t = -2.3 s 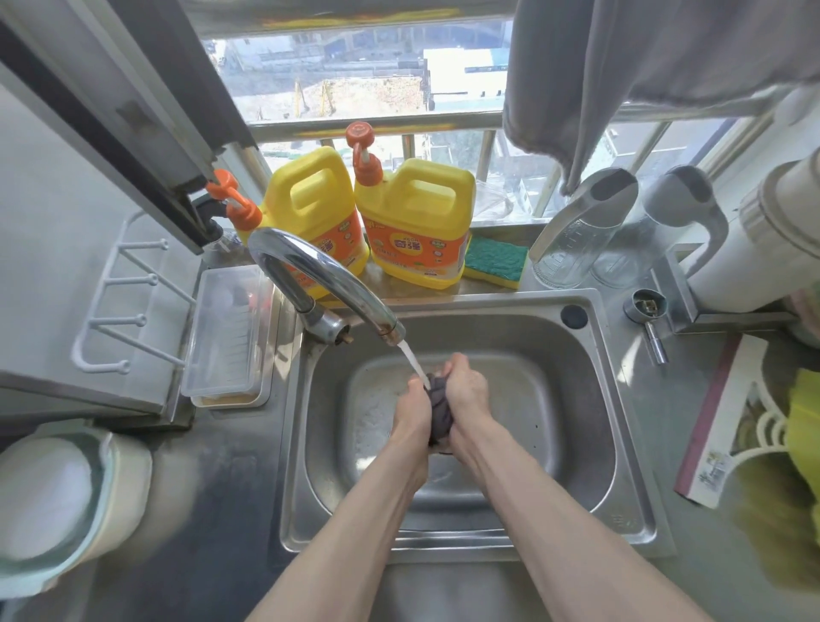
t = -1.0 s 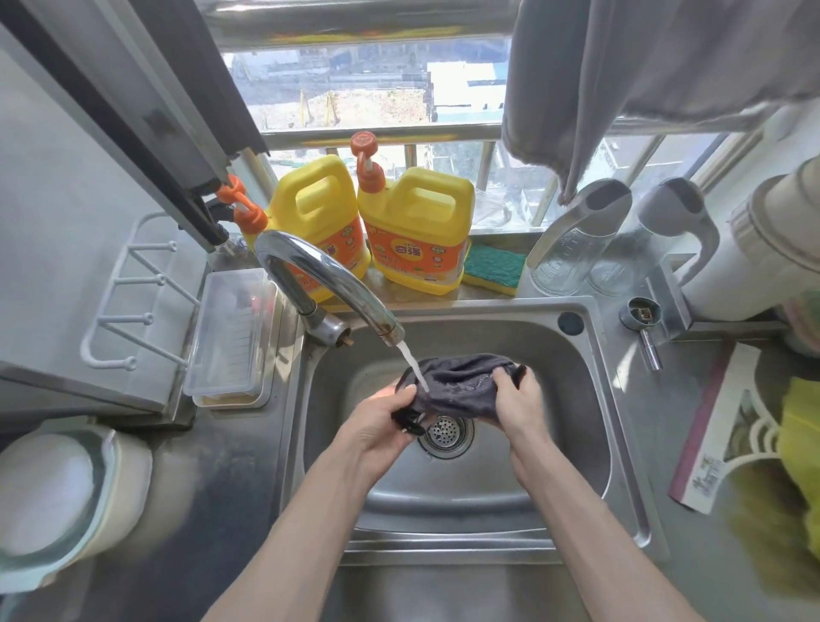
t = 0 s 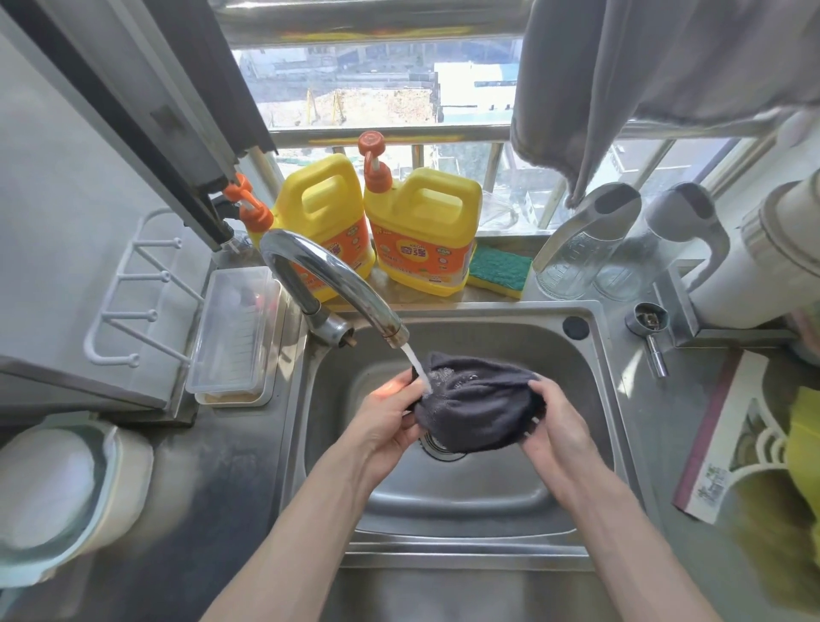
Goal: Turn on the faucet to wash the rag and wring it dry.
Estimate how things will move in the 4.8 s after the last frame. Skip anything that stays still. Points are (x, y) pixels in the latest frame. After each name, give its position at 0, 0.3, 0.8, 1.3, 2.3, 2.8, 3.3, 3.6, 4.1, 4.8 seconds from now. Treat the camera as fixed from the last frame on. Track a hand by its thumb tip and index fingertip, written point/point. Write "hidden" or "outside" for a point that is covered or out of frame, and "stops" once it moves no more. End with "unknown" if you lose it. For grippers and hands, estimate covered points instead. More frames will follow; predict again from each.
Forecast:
dark brown rag: (477, 405) (433, 411) (416, 400) (431, 398) (459, 395) (493, 398) (469, 400) (435, 406) (396, 401) (418, 408)
left hand: (435, 385)/(441, 371) (413, 410)/(436, 388) (411, 380)/(435, 379) (431, 378)/(448, 388) (403, 407)/(416, 383) (438, 405)/(452, 393) (422, 404)/(434, 381) (388, 386)/(406, 374) (353, 395)/(359, 363) (422, 369)/(445, 382)
right hand: (528, 378)/(511, 373) (449, 383)/(402, 398) (406, 394)/(405, 377) (425, 355)/(421, 400) (477, 379)/(487, 379) (518, 374)/(516, 372) (499, 372)/(487, 385) (489, 360)/(437, 379) (430, 375)/(422, 382) (406, 370)/(411, 387)

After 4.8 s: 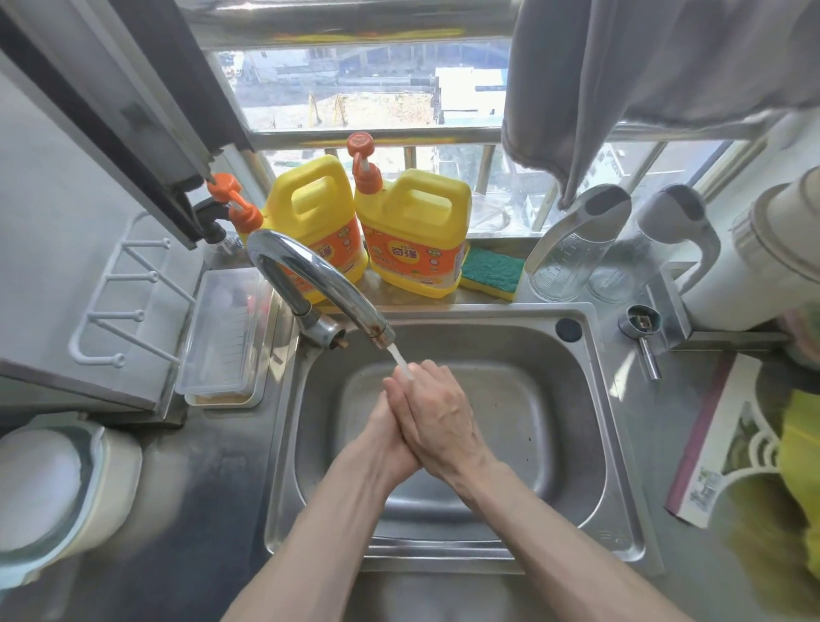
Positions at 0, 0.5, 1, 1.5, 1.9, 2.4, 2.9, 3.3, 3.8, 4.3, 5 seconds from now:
dark brown rag: (409, 409) (424, 414) (398, 399) (387, 409) (395, 419) (471, 406) (471, 393) (395, 395) (387, 408) (400, 406) (415, 403)
left hand: (412, 371)/(434, 383) (394, 390)/(425, 414) (366, 386)/(374, 371) (355, 372)/(364, 374) (358, 390)/(356, 376) (426, 396)/(432, 384) (417, 387)/(418, 370) (349, 376)/(360, 358) (395, 377)/(411, 379) (415, 371)/(427, 375) (404, 395)/(396, 383)
right hand: (394, 371)/(401, 389) (424, 362)/(416, 384) (428, 375)/(430, 379) (433, 367)/(416, 379) (436, 389)/(434, 397) (522, 362)/(520, 367) (513, 361)/(515, 353) (435, 374)/(423, 365) (363, 397)/(382, 409) (397, 360)/(398, 388) (418, 397)/(418, 390)

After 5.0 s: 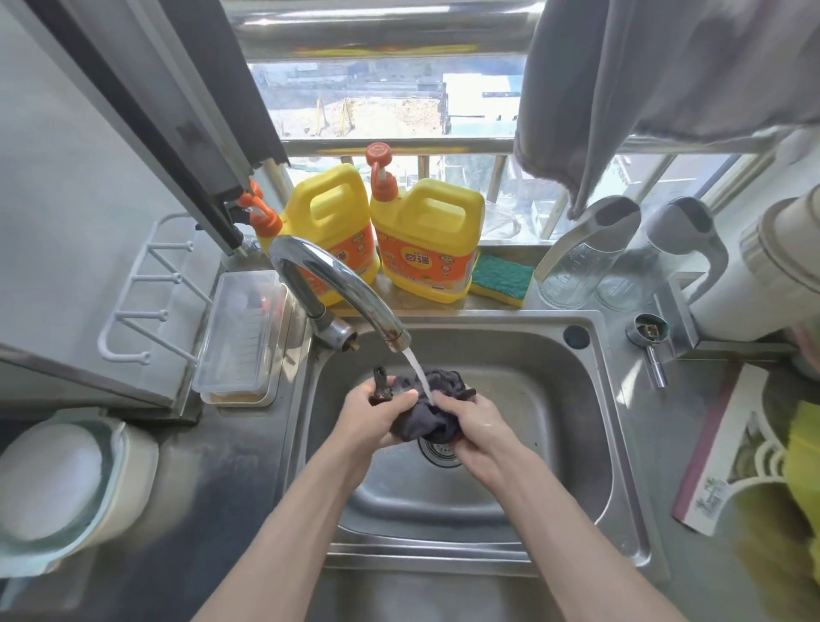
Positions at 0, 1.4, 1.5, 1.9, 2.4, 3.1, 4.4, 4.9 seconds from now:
dark brown rag: (425, 407) (401, 411) (395, 414) (403, 414) (411, 407) (420, 399) (486, 409) (420, 419)
left hand: (415, 398)/(407, 386) (351, 413)/(372, 380) (361, 391)/(374, 380) (412, 383)/(430, 381) (423, 379)/(434, 405) (379, 391)/(383, 370) (450, 400)/(458, 395) (401, 392)/(405, 388)
right hand: (428, 400)/(428, 394) (433, 380)/(412, 394) (423, 373)/(402, 392) (385, 395)/(400, 399) (411, 363)/(415, 413) (441, 388)/(438, 375) (525, 363)/(506, 367) (431, 409)/(436, 397)

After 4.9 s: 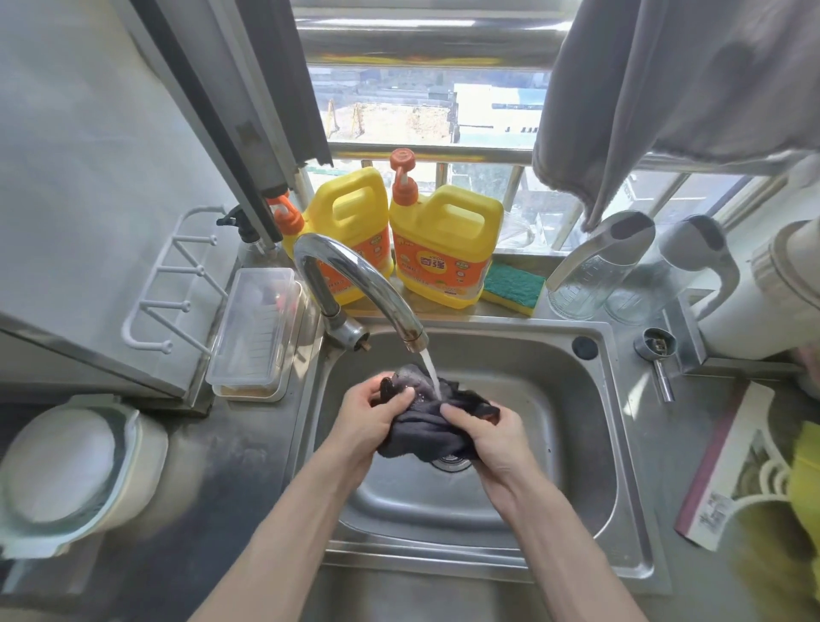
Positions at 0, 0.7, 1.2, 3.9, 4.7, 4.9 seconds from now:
dark brown rag: (429, 421) (388, 396) (411, 405) (437, 408) stops
left hand: (412, 393)/(416, 389) (362, 363)/(385, 360) (406, 376)/(426, 374) (354, 319)/(362, 343) (358, 321)/(379, 344) (357, 321)/(378, 344)
right hand: (442, 411)/(446, 400) (427, 385)/(408, 369) (403, 405)/(396, 382) (434, 371)/(420, 374) (442, 369)/(430, 366) (438, 370)/(427, 366)

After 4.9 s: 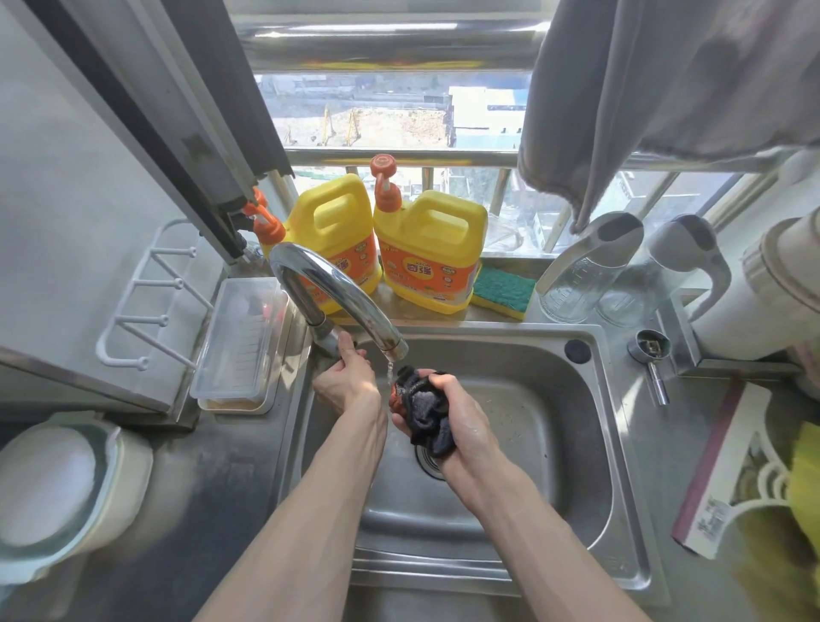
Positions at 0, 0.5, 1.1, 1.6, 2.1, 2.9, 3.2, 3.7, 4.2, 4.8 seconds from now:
dark brown rag: (427, 412) (432, 430) (464, 472) (492, 435) (480, 383) (420, 488) (462, 447) (519, 392) (491, 361) (510, 396)
left hand: (343, 329)/(365, 353) (425, 390)/(433, 406) (475, 531)/(459, 412) (496, 464)/(495, 461) (505, 386)/(536, 379) (553, 496)/(536, 489) (508, 420)/(490, 431) (543, 462)/(526, 383) (449, 288)/(528, 378) (485, 292)/(464, 430)
right hand: (426, 379)/(414, 375) (437, 395)/(427, 386) (469, 408)/(440, 412) (496, 486)/(472, 377) (493, 371)/(482, 362) (544, 381)/(501, 355) (548, 386)/(547, 408) (531, 413)/(526, 431) (466, 333)/(494, 320) (509, 311)/(520, 407)

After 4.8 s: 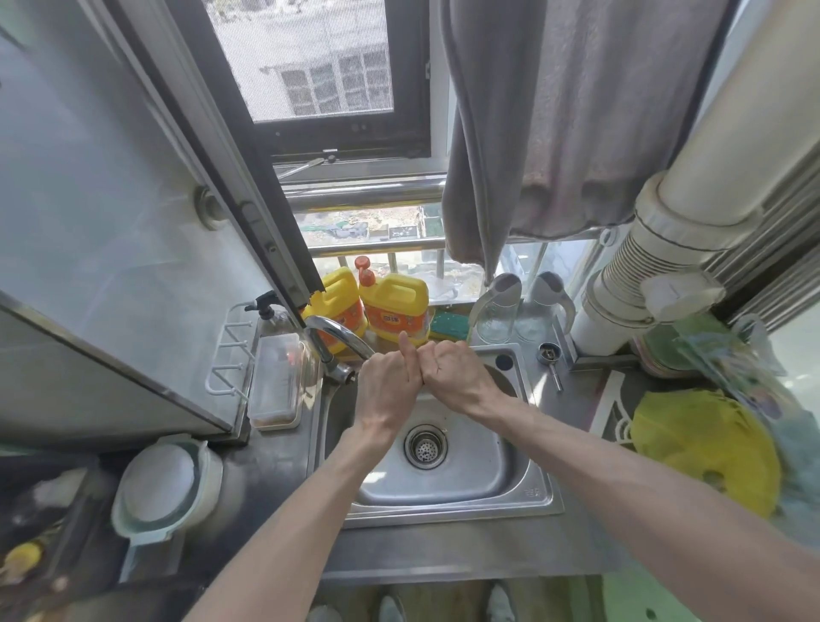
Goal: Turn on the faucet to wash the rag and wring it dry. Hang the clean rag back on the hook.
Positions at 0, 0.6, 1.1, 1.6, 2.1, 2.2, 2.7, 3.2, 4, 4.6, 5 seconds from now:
dark brown rag: (423, 374) (434, 389) (422, 376) (412, 375) (405, 382) (408, 383) (434, 416) (421, 439) (429, 398) (415, 349) (389, 360)
left hand: (407, 332)/(406, 390) (422, 343)/(413, 389) (437, 372)/(422, 359) (385, 369)/(403, 365) (397, 362)/(400, 363) (403, 368)/(402, 367) (432, 419)/(434, 410) (413, 429)/(411, 437) (412, 355)/(408, 360) (360, 320)/(361, 301) (354, 253)/(372, 248)
right hand: (420, 339)/(431, 380) (433, 357)/(445, 390) (425, 355)/(422, 378) (432, 394)/(423, 354) (410, 378)/(399, 362) (420, 376)/(405, 367) (450, 411)/(438, 409) (436, 424)/(419, 421) (461, 322)/(448, 319) (483, 265)/(481, 311) (443, 353)/(429, 364)

